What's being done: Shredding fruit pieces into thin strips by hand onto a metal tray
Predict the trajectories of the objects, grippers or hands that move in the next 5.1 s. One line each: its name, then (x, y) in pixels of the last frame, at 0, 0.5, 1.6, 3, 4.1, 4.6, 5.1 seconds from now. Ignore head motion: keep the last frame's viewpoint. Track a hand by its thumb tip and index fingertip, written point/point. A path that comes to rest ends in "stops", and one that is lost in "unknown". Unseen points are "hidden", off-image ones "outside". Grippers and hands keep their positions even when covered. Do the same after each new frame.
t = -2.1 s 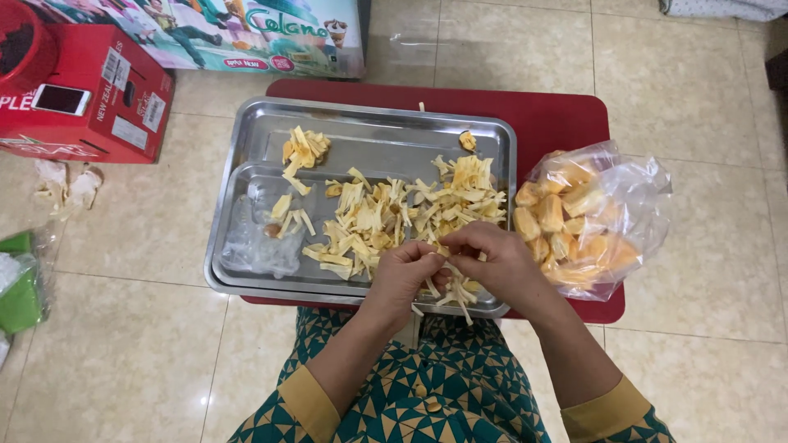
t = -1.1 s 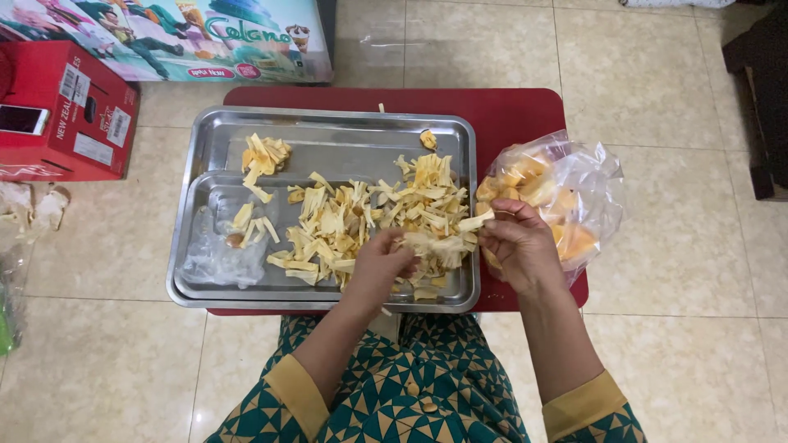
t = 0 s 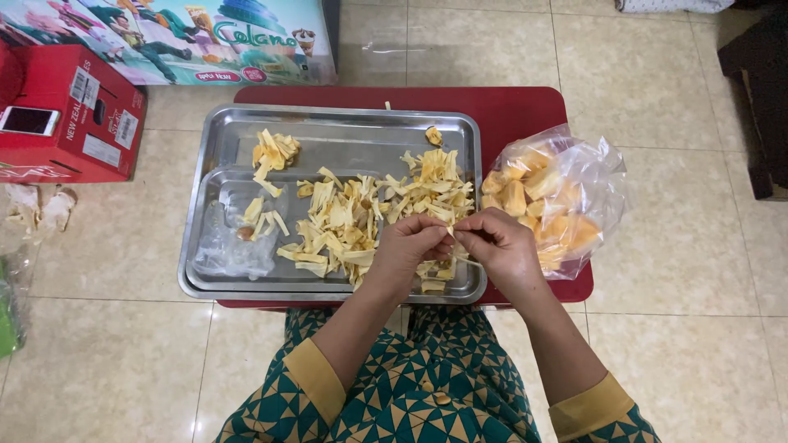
stringy jackfruit piece: (451, 234) (430, 227) hidden hidden hidden hidden hidden
left hand: (445, 231)/(449, 228) (405, 225)/(406, 222) (254, 194)/(254, 194) (386, 216)/(388, 206) (268, 182)/(266, 171) (252, 159)/(255, 155) (264, 169)/(254, 154)
right hand: (455, 234)/(458, 227) (458, 229)/(459, 222) (404, 180)/(407, 177) (388, 203)/(397, 197) (383, 199)/(386, 191) (369, 181)/(368, 173) (359, 190)/(358, 187)

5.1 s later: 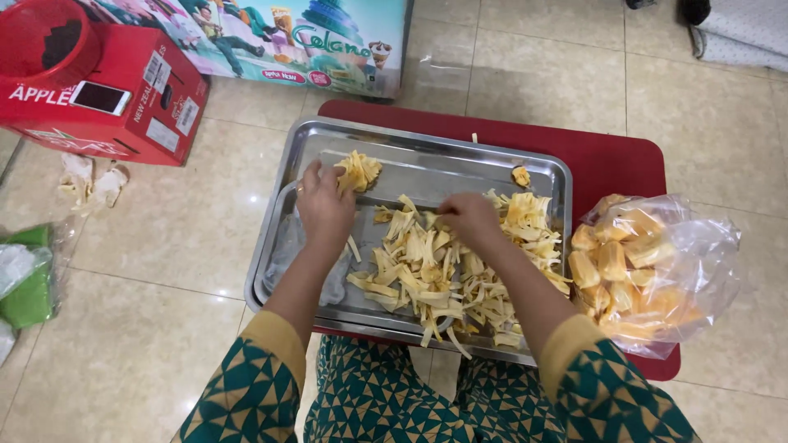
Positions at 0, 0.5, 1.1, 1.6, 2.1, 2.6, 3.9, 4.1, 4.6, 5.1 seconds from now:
stringy jackfruit piece: (436, 221) (483, 240) (489, 254) (515, 257) (512, 277) hidden hidden hidden hidden hidden
small bunch of jackfruit scraps: hidden hidden hidden hidden hidden hidden (488, 276) (488, 278) (486, 277) (465, 273)
left hand: (348, 191)/(341, 174) (480, 254)/(481, 219) (478, 264)/(484, 234) (495, 255)/(496, 232) (521, 280)/(515, 273) (380, 299)/(371, 271) (482, 269)/(487, 277) (486, 272)/(488, 277) (463, 264)/(470, 272) (460, 265)/(461, 272)
right hand: (440, 225)/(438, 220) (494, 238)/(494, 230) (511, 272)/(509, 231) (552, 274)/(539, 236) (516, 292)/(516, 271) (448, 254)/(447, 239) (495, 281)/(494, 264) (494, 284)/(489, 271) (515, 272)/(514, 254) (469, 283)/(469, 270)

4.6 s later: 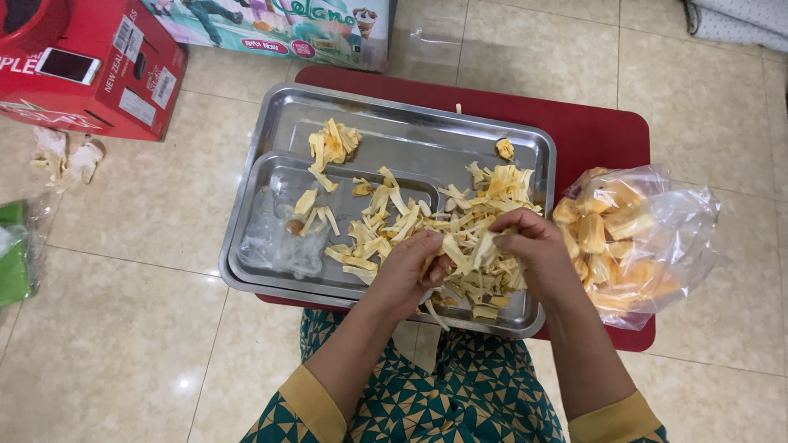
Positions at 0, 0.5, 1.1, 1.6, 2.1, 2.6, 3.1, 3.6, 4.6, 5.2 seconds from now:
small bunch of jackfruit scraps: (462, 250) (440, 246) (344, 293) (310, 283) (317, 287) (324, 296) (320, 307) (326, 311) (324, 299) (323, 298)
left hand: (439, 237)/(446, 245) (435, 238)/(437, 245) (342, 272)/(338, 285) (316, 281)/(319, 266) (320, 281)/(322, 275) (328, 289)/(328, 274) (332, 287)/(332, 278) (339, 287)/(343, 271) (346, 299)/(348, 283) (344, 298)/(348, 283)
right hand: (491, 244)/(490, 226) (443, 255)/(444, 243) (426, 236)/(404, 220) (492, 223)/(489, 209) (452, 241)/(442, 220) (504, 211)/(493, 185) (469, 254)/(469, 235) (438, 254)/(446, 254) (459, 206)/(458, 196) (468, 202)/(471, 182)

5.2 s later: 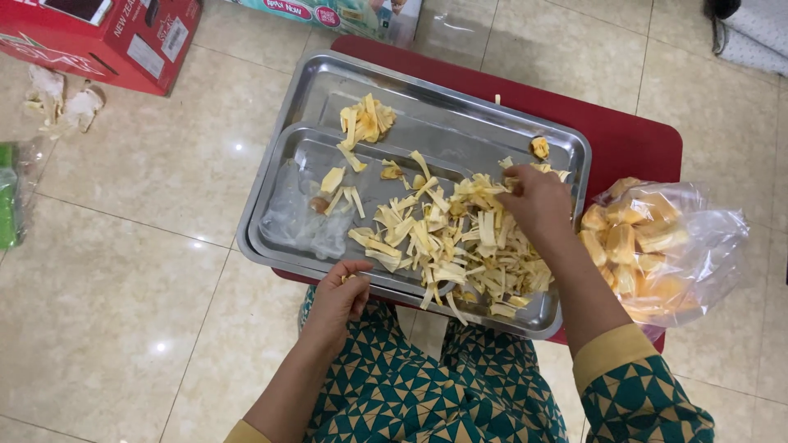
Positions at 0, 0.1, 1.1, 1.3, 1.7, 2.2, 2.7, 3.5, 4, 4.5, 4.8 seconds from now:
pile of jackfruit strips: (462, 239) (461, 239) (478, 236) (477, 237) (477, 237) (492, 230) (484, 235) (480, 231) (492, 235) stops
small bunch of jackfruit scraps: (346, 279) (346, 280) (345, 280) (344, 280) (343, 279) (344, 279) hidden hidden (385, 284) (396, 287) (379, 318)
left hand: (368, 281)/(373, 266) (368, 281)/(373, 267) (367, 280)/(372, 268) (367, 281)/(372, 267) (367, 280)/(372, 267) (368, 280)/(372, 267) (384, 280)/(389, 258) (428, 265)/(433, 244) (398, 282)/(402, 265) (402, 257)/(420, 247) (382, 284)/(394, 288)
right hand: (499, 196)/(504, 177) (504, 198)/(511, 175) (537, 238)/(526, 201) (501, 235)/(495, 215) (488, 215)/(488, 211) (414, 243)/(402, 218) (515, 215)/(502, 221) (478, 226)/(482, 231) (438, 200)/(442, 203) (454, 248)/(460, 238) (438, 303)/(434, 303)

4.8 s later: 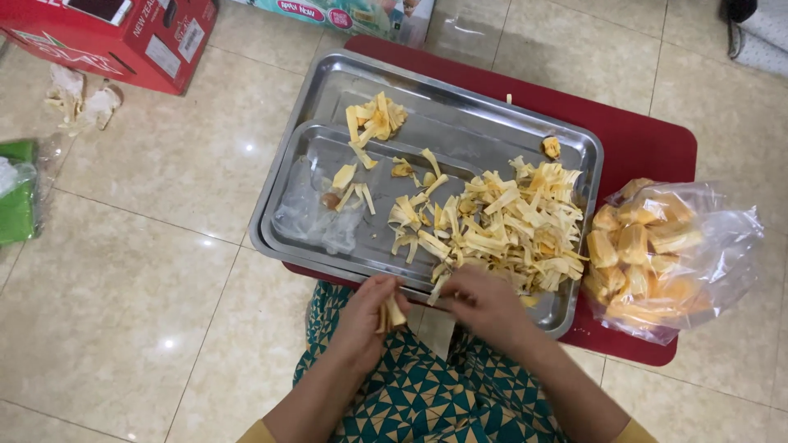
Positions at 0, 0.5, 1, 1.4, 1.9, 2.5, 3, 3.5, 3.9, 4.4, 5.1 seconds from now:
small bunch of jackfruit scraps: (389, 313) (365, 320) (380, 303) (392, 288) (408, 270) (413, 266) (418, 262) (418, 258) (419, 253) (416, 235) (413, 208)
stringy jackfruit piece: hidden hidden (438, 242) (444, 249) (435, 246) (441, 254) (449, 261) (450, 258) (459, 255) (499, 231) hidden
left hand: (392, 278)/(404, 283) (386, 297)/(383, 292) (438, 247)/(442, 246) (428, 242)/(428, 244) (418, 238)/(421, 243) (432, 243)/(436, 247) (442, 245)/(443, 241) (443, 248)/(448, 245) (442, 243)/(447, 239) (447, 247)/(446, 252) (412, 187)/(407, 192)
right hand: (447, 299)/(444, 299) (441, 245)/(448, 249) (450, 246)/(455, 248) (462, 241)/(461, 236) (446, 263)/(448, 224) (443, 242)/(440, 238) (450, 249)/(448, 245) (457, 253)/(452, 247) (463, 238)/(463, 234) (504, 201)/(502, 206) (461, 237)/(462, 205)

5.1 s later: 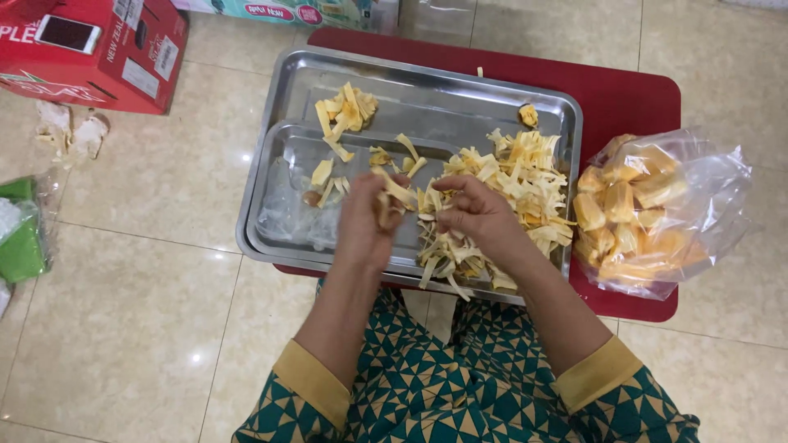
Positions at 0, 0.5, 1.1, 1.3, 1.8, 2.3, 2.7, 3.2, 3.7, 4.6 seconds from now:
small bunch of jackfruit scraps: (392, 197) (343, 201) (339, 200) (335, 197) (444, 279) (455, 262) (352, 167) (326, 113) stops
small yellow jackfruit bit: hidden hidden (522, 279) (532, 269) (538, 275) (481, 256) hidden hidden hidden hidden
left hand: (385, 176)/(381, 181) (345, 179)/(345, 161) (336, 176)/(341, 166) (314, 166)/(340, 163) (476, 254)/(467, 239) (483, 260)/(481, 238) (344, 133)/(356, 142) (299, 54)/(302, 63) (308, 97)/(301, 81) (327, 174)/(321, 160)
right hand: (440, 219)/(438, 187) (539, 206)/(541, 198) (527, 280)/(530, 275) (537, 271)/(540, 264) (540, 277)/(549, 265) (524, 262)/(525, 256) (545, 266)/(542, 258) (549, 269)/(546, 259) (545, 266)/(543, 256) (477, 232)/(474, 223)

